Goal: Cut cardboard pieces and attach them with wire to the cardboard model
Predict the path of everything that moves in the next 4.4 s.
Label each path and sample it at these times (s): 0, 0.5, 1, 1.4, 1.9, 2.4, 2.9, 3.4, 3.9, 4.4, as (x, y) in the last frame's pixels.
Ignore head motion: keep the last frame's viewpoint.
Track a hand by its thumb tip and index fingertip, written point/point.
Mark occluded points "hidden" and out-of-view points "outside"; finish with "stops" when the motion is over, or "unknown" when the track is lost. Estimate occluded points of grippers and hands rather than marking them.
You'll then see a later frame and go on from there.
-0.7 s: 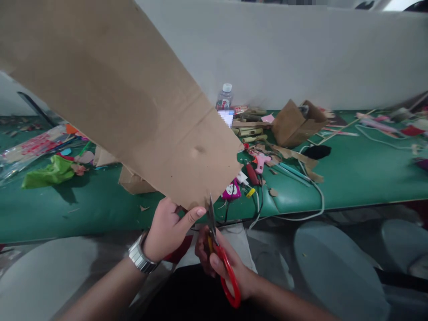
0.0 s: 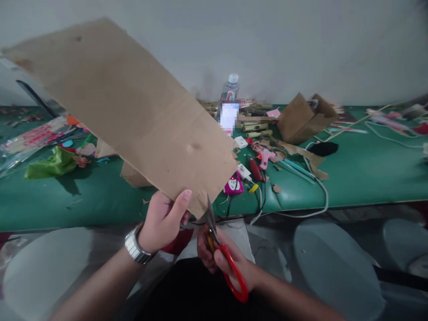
large cardboard sheet: (134, 116) (129, 108) (128, 103) (130, 104) (133, 105) (123, 105) (126, 107) (128, 111) (124, 113) (133, 103)
left hand: (190, 192)/(187, 217) (192, 191)/(190, 216) (192, 190)/(190, 214) (192, 190)/(190, 214) (194, 191)/(190, 217) (195, 194)/(193, 221) (197, 195)/(193, 220) (196, 195)/(196, 219) (194, 195)/(198, 217) (195, 196)/(192, 221)
right hand: (218, 256)/(204, 253) (215, 255)/(200, 245) (214, 247)/(202, 247) (214, 249)/(203, 250) (213, 249)/(203, 249) (215, 247)/(200, 244) (216, 243)/(204, 246) (216, 243)/(203, 244) (214, 244)/(200, 244) (216, 245)/(207, 246)

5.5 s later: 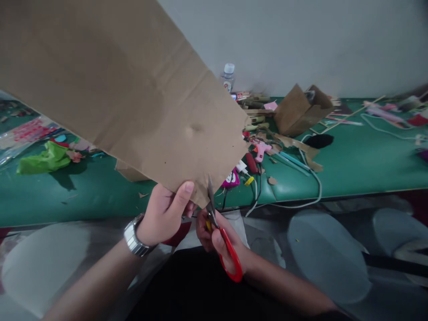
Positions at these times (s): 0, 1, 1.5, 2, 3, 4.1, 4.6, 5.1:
red-handled scissors: (217, 227) (223, 221) (223, 230) (223, 230) (222, 225) (222, 230) (223, 229) (228, 230)
large cardboard sheet: (127, 85) (132, 90) (157, 88) (152, 88) (148, 88) (141, 86) (152, 86) (178, 95)
left hand: (192, 185)/(189, 208) (185, 180)/(184, 206) (187, 181)/(180, 202) (187, 182)/(188, 197) (187, 179)/(186, 193) (183, 177)/(181, 190) (186, 176)/(182, 191) (184, 175)/(186, 185)
right hand: (213, 232)/(205, 235) (221, 232)/(209, 231) (226, 244)/(212, 242) (222, 236)/(209, 239) (216, 236)/(212, 235) (219, 241)/(212, 244) (213, 237)/(214, 241) (212, 241)/(221, 239)

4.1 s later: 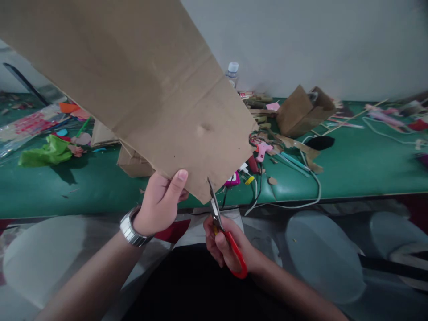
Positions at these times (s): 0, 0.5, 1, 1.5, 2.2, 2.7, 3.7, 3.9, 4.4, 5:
red-handled scissors: (221, 226) (223, 225) (227, 226) (228, 232) (227, 227) (225, 231) (224, 235) (222, 240) (216, 244) (212, 248)
large cardboard sheet: (146, 80) (157, 81) (182, 91) (195, 101) (192, 111) (201, 105) (199, 104) (215, 129) (219, 160) (212, 160)
left hand: (184, 172)/(182, 185) (187, 172)/(183, 187) (186, 171)/(187, 181) (189, 177)/(186, 192) (194, 173)/(191, 185) (192, 182)/(180, 198) (191, 170)/(185, 187) (199, 179)/(194, 192) (201, 179)/(201, 195) (193, 178)/(192, 195)
right hand: (218, 236)/(211, 239) (212, 233)/(213, 237) (211, 236)/(220, 235) (227, 246)/(223, 242) (224, 238)/(222, 237) (216, 243)/(218, 244) (220, 254)/(215, 242) (219, 257)/(213, 251) (214, 260)/(208, 259) (207, 263)/(210, 261)

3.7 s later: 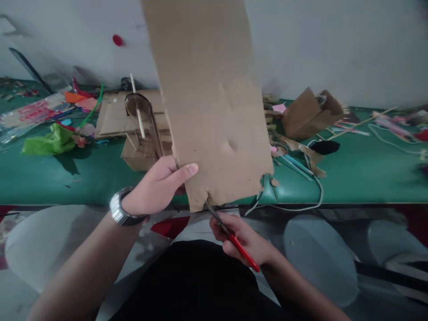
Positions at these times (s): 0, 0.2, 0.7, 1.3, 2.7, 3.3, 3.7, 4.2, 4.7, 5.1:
red-handled scissors: (228, 233) (226, 238) (219, 242) (215, 245) (210, 249) (210, 248) (212, 249) (213, 250) (215, 248) (216, 242)
large cardboard sheet: (213, 98) (226, 126) (227, 157) (219, 157) (214, 168) (215, 171) (218, 163) (216, 155) (215, 147) (198, 140)
left hand: (199, 166)/(192, 183) (206, 176)/(200, 188) (207, 176)/(206, 191) (199, 174)/(198, 191) (194, 177)/(180, 194) (197, 178)/(182, 194) (194, 175)/(186, 193) (193, 172)/(180, 192) (191, 170)/(184, 189) (187, 168)/(187, 184)
right hand: (224, 252)/(218, 239) (224, 254)/(215, 248) (218, 256)/(210, 256) (211, 259)/(212, 258) (211, 261)/(204, 266) (206, 261)/(205, 264) (207, 264)/(208, 265) (210, 257)/(205, 261) (213, 256)/(209, 260) (215, 250)/(212, 255)

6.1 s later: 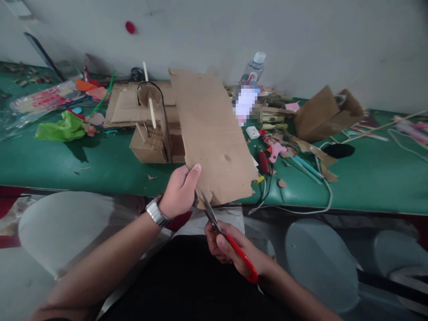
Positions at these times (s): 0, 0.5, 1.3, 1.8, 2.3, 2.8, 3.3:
red-handled scissors: (222, 234) (220, 236) (218, 235) (223, 231) (237, 229) (250, 230) (264, 232)
large cardboard sheet: (211, 136) (215, 140) (214, 137) (204, 124) (217, 115) (244, 114) (272, 77)
left hand: (199, 164)/(196, 182) (200, 165)/(198, 182) (203, 168)/(197, 187) (206, 168)/(209, 183) (229, 170)/(221, 189) (254, 175)/(243, 201) (274, 180)/(271, 195)
right hand: (216, 237)/(214, 244) (213, 238)/(209, 246) (213, 237)/(208, 243) (218, 227)/(208, 234) (232, 222)/(221, 229) (245, 229)/(232, 229) (260, 233)/(244, 234)

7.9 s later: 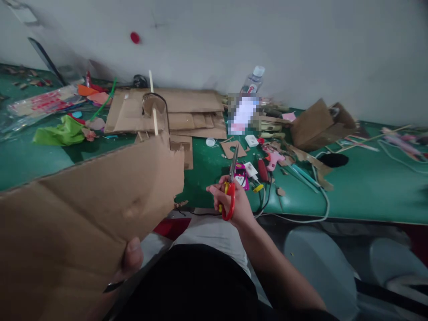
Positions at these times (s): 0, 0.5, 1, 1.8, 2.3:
red-handled scissors: (231, 183) (234, 183) (263, 202) (393, 196) (357, 195)
large cardboard sheet: hidden hidden (107, 158) (338, 135) (324, 148)
right hand: (210, 187)/(221, 183) (221, 187)/(224, 182) (244, 213)/(242, 207) (355, 184)/(380, 191) (329, 185)/(358, 191)

